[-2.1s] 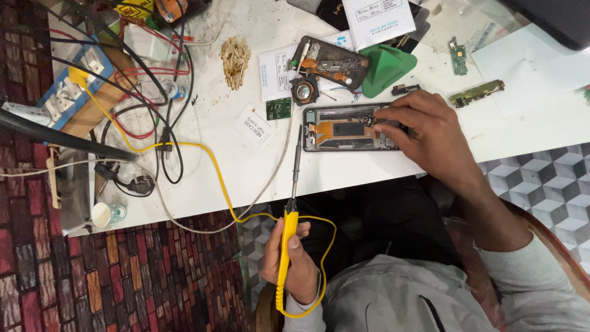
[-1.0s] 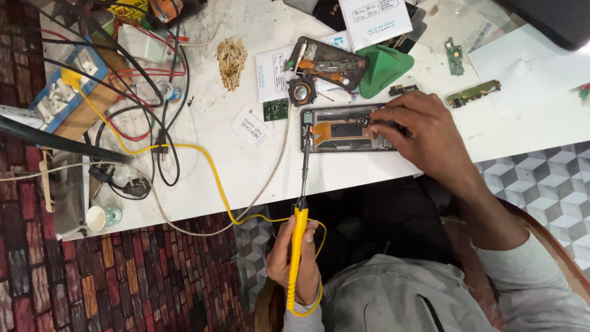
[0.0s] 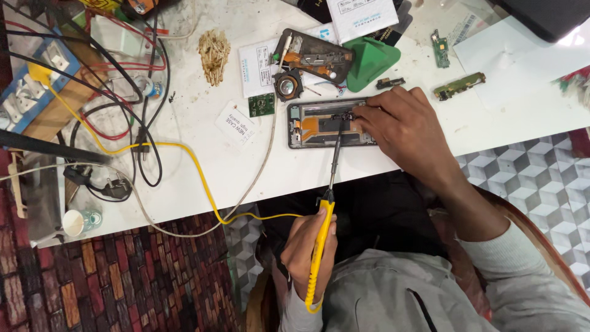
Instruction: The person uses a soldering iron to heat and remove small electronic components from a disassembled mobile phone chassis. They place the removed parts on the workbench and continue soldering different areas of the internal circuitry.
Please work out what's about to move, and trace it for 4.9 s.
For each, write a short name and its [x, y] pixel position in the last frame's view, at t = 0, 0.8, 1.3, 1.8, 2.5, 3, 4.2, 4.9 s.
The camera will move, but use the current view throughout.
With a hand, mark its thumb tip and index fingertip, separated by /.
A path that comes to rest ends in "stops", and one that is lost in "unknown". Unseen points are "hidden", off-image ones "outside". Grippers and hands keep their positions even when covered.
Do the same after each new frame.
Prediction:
yellow soldering iron: [327, 208] [330, 200] [330, 199] [331, 199] [333, 198] [313, 205] [286, 221] [289, 218]
small irregular black phone component: [348, 117] [347, 116] [347, 116] [350, 115] [351, 115] [350, 117] [388, 104] [382, 107]
left hand: [331, 224]/[322, 207] [336, 215]/[327, 197] [335, 213]/[326, 196] [334, 214]/[327, 196] [335, 213]/[328, 195] [317, 218]/[308, 202] [291, 233]/[279, 220] [294, 228]/[281, 215]
right hand: [355, 126]/[357, 111] [356, 125]/[356, 112] [356, 126]/[357, 111] [359, 125]/[361, 111] [359, 126]/[361, 112] [359, 127]/[361, 113] [396, 114]/[400, 95] [392, 119]/[397, 102]

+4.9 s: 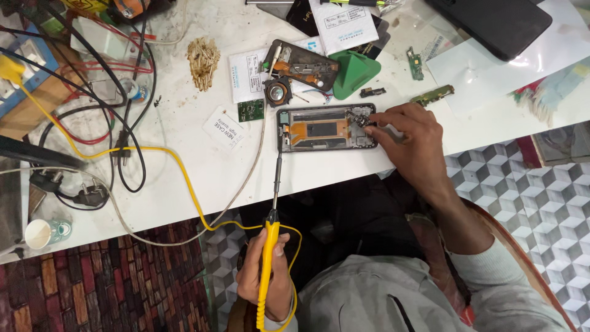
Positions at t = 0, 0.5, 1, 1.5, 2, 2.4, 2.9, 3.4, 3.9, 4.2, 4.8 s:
small irregular black phone component: [360, 120] [368, 115] [397, 75] [399, 77] [390, 78] stops
small narrow dark circuit board: [372, 91] [372, 91] [372, 91] [372, 91] [384, 89] [383, 96] [385, 97] [362, 128] [361, 145] [362, 143] [339, 127]
right hand: [368, 131]/[372, 116] [377, 124]/[378, 109] [412, 82]/[415, 70] [416, 80]/[416, 64] [385, 99]/[388, 89] [385, 101]/[389, 93] [387, 104]/[387, 102] [366, 133]/[358, 125] [364, 154]/[355, 140] [362, 155]/[354, 140] [346, 134]/[343, 130]

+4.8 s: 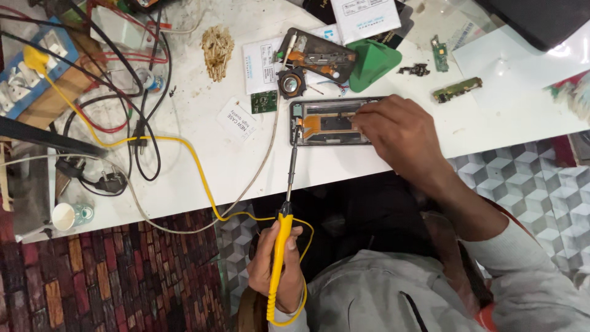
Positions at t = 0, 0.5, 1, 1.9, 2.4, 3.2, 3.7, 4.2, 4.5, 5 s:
yellow soldering iron: [285, 222] [306, 207] [316, 199] [314, 201] [317, 200] [316, 171] [311, 176] [311, 177] [311, 181] [311, 187]
left hand: [290, 234]/[277, 220] [309, 222]/[300, 203] [318, 211]/[309, 195] [316, 213]/[308, 200] [319, 210]/[311, 196] [312, 192]/[313, 161] [309, 191]/[306, 166] [310, 193]/[308, 168] [311, 198]/[311, 173] [318, 207]/[309, 186]

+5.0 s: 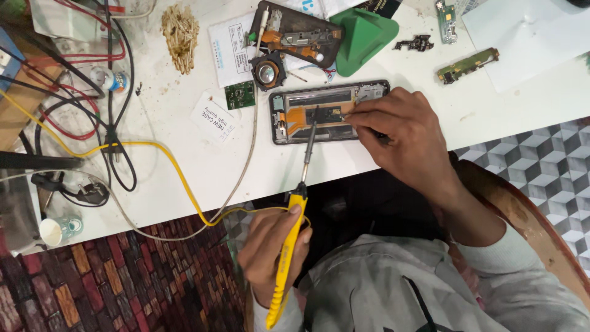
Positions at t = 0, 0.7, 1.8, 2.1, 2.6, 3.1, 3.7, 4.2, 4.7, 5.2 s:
yellow soldering iron: [298, 204] [308, 204] [301, 204] [309, 202] [313, 206] stops
left hand: [307, 223]/[295, 205] [314, 217]/[307, 203] [309, 216]/[300, 202] [313, 217]/[305, 200] [318, 220]/[308, 206] stops
right hand: [357, 127]/[350, 120] [356, 127]/[350, 120] [357, 127]/[350, 119] [357, 127]/[350, 119] [355, 126]/[350, 120] [353, 125]/[352, 117] [355, 126]/[375, 100] [355, 125]/[376, 101] [356, 124]/[377, 104] [357, 124]/[375, 107]

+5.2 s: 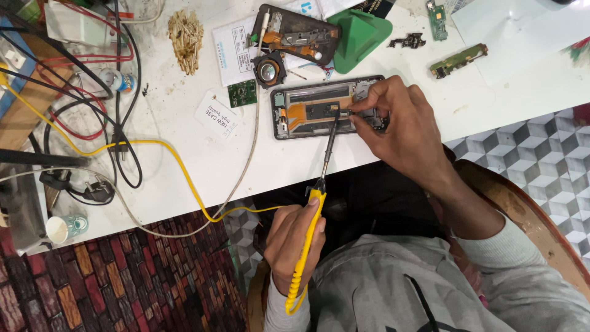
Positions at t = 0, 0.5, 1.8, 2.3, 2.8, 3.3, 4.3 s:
yellow soldering iron: [317, 199] [317, 199] [313, 198] [312, 198] [313, 198] [315, 198] [301, 207]
left hand: [323, 214]/[313, 198] [323, 214]/[313, 198] [314, 214]/[306, 196] [310, 213]/[304, 196] [313, 213]/[306, 196] [317, 213]/[309, 198] [306, 223]/[296, 207]
right hand: [355, 120]/[372, 102] [355, 120]/[372, 102] [355, 119]/[375, 106] [355, 120]/[376, 106] [356, 119]/[376, 106] [355, 119]/[375, 105] [356, 118]/[369, 90]

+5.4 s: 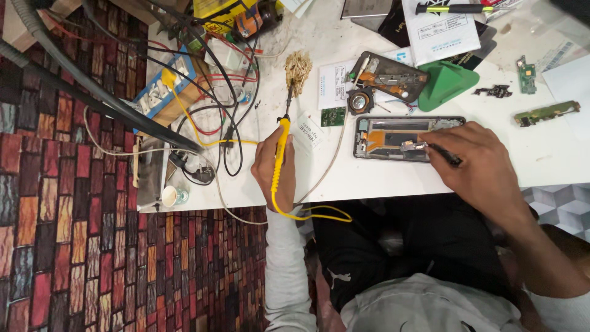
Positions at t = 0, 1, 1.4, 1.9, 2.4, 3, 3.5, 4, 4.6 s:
yellow soldering iron: [284, 131] [287, 126] [286, 126] [285, 127] [291, 129] [368, 215] [375, 214] stops
small narrow dark circuit board: [417, 146] [424, 135] [424, 136] [419, 141] [415, 139] [406, 142] stops
left hand: [289, 140]/[279, 125] [290, 137]/[282, 126] [290, 138]/[282, 124] [290, 138]/[281, 124] [294, 141]/[285, 127] [369, 234]/[361, 220] [378, 231]/[370, 217] stops
right hand: [430, 153]/[425, 136] [432, 145]/[429, 129] [429, 147]/[425, 136] [429, 146]/[425, 135] [425, 147]/[423, 136] [418, 143]/[419, 134] stops

